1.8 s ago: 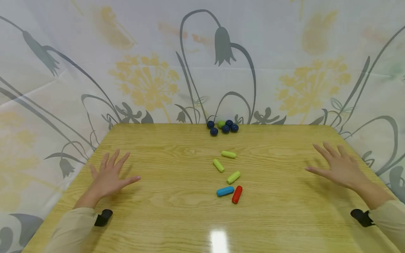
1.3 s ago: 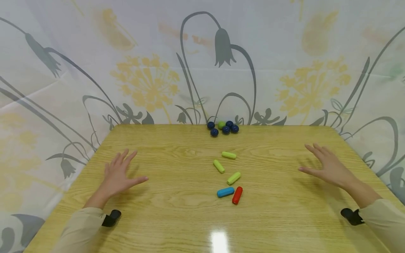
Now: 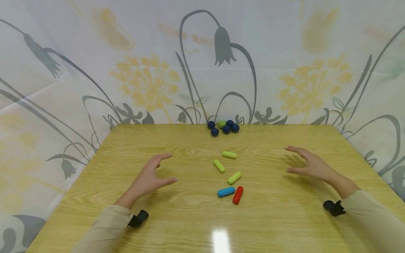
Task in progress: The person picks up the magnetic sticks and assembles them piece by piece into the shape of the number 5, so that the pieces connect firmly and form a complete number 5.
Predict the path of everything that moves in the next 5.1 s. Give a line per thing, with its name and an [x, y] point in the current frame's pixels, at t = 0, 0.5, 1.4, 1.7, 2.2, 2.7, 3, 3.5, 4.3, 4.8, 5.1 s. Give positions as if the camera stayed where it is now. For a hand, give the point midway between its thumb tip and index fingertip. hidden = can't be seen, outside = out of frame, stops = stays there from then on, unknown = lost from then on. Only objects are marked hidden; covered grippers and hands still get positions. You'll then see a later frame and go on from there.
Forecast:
left hand: [177, 166] [191, 171] [213, 179] [219, 183] [226, 190] [226, 192] [225, 191] [223, 191] stops
right hand: [287, 159] [280, 157] [266, 154] [261, 151] [255, 145] [251, 141] [249, 140] [246, 136] [240, 132] [238, 132] [236, 136]

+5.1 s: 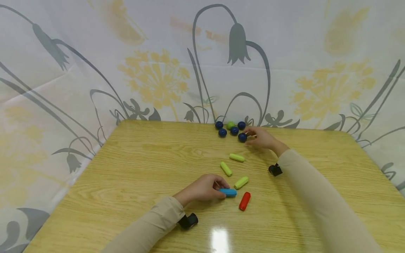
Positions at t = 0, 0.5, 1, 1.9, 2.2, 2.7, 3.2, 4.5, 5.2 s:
light blue magnetic stick: [228, 192] [230, 183] [231, 174] [244, 168] [248, 166] [256, 169] [260, 170] [268, 169] [268, 168]
dark blue magnetic ball: [242, 138] [244, 145] [250, 151] [262, 162] [266, 165] [269, 168] [273, 171] [282, 170] [282, 169]
left hand: [229, 192] [232, 182] [232, 174] [246, 169] [250, 167] [257, 169] [255, 164] [226, 132] [228, 134]
right hand: [245, 138] [245, 144] [251, 151] [263, 162] [267, 165] [269, 168] [273, 172] [282, 170] [283, 171]

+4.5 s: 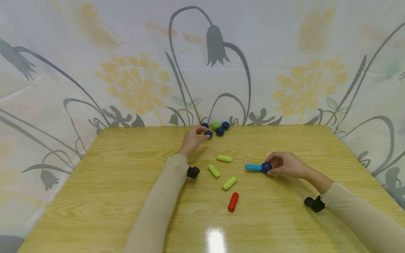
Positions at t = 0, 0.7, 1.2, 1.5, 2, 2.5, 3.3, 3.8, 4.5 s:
dark blue magnetic ball: [208, 135] [209, 137] [210, 140] [213, 145] [228, 156] [239, 164] [242, 167] stops
left hand: [211, 133] [213, 135] [213, 139] [217, 144] [232, 155] [241, 164] [235, 158] [227, 158] [229, 158]

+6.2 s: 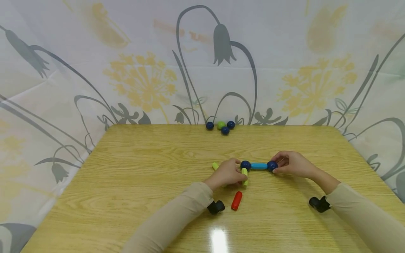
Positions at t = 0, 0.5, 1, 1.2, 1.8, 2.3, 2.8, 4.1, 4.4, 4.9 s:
dark blue magnetic ball: [225, 131] [225, 131] [225, 131] [225, 131] [225, 131] [225, 131] [233, 137] [257, 170] [253, 186] [248, 190]
right hand: [273, 166] [273, 166] [272, 159] [264, 149] [243, 134] [231, 132] [233, 136] [259, 172] [254, 186] [250, 190]

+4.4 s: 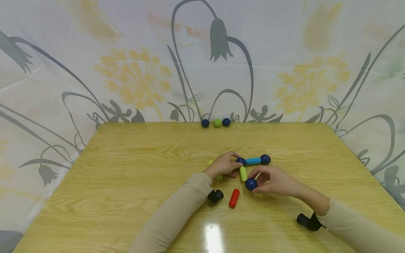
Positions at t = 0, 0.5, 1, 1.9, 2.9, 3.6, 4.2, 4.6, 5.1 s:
red magnetic stick: [234, 198] [234, 198] [239, 206] [258, 188] [256, 189] [256, 190] [254, 192] [253, 188] [252, 187]
dark blue magnetic ball: [251, 184] [247, 188] [245, 187] [243, 188] [240, 189] [240, 189] stops
dark blue magnetic ball: [226, 122] [226, 122] [226, 122] [226, 122] [226, 122] [226, 123] [239, 138] [261, 145] [272, 163]
right hand: [251, 184] [248, 188] [241, 205] [260, 189] [245, 137] [230, 123] [241, 137] [260, 145] [271, 163]

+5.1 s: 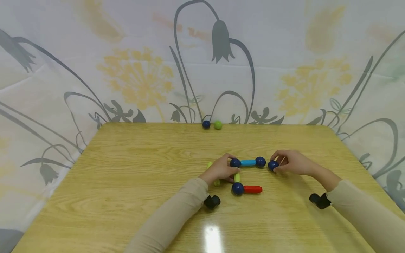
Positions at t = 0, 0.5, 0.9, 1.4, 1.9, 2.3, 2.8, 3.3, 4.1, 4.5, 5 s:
light blue magnetic stick: [248, 162] [246, 159] [243, 155] [239, 150] [230, 145] [220, 141] [208, 138] [198, 147] [210, 158] stops
red magnetic stick: [252, 189] [251, 184] [248, 180] [242, 172] [233, 167] [223, 161] [210, 158] [199, 169] [213, 184] stops
lime green magnetic stick: [237, 176] [235, 172] [232, 168] [229, 161] [218, 155] [210, 150] [197, 148] [186, 158] [198, 172] stops
lime green magnetic stick: [210, 165] [210, 165] [210, 165] [210, 165] [210, 165] [210, 165] [201, 172] [239, 179] [244, 193] [238, 201] [236, 200]
lime green magnetic stick: [216, 182] [216, 182] [216, 182] [216, 182] [216, 182] [215, 177] [236, 182] [252, 186] hidden hidden [263, 192]
dark blue magnetic ball: [261, 162] [257, 158] [254, 153] [250, 148] [240, 144] [231, 139] [219, 136] [209, 145] [222, 156] stops
dark blue magnetic ball: [235, 164] [233, 160] [231, 156] [227, 151] [218, 145] [209, 141] [198, 139] [187, 148] [198, 160] stops
dark blue magnetic ball: [237, 189] [236, 184] [233, 179] [230, 173] [219, 166] [210, 161] [197, 158] [186, 169] [198, 184] stops
dark blue magnetic ball: [273, 165] [267, 184] [261, 180] [253, 173] [246, 167] [235, 161] [223, 157] [212, 169] [227, 184] stops
left hand: [240, 164] [237, 160] [234, 156] [231, 150] [221, 145] [212, 141] [200, 139] [190, 147] [201, 159] stops
right hand: [272, 165] [267, 184] [262, 180] [248, 179] [221, 186] [217, 184] [208, 182] [244, 189] [243, 187] [236, 186] [240, 166]

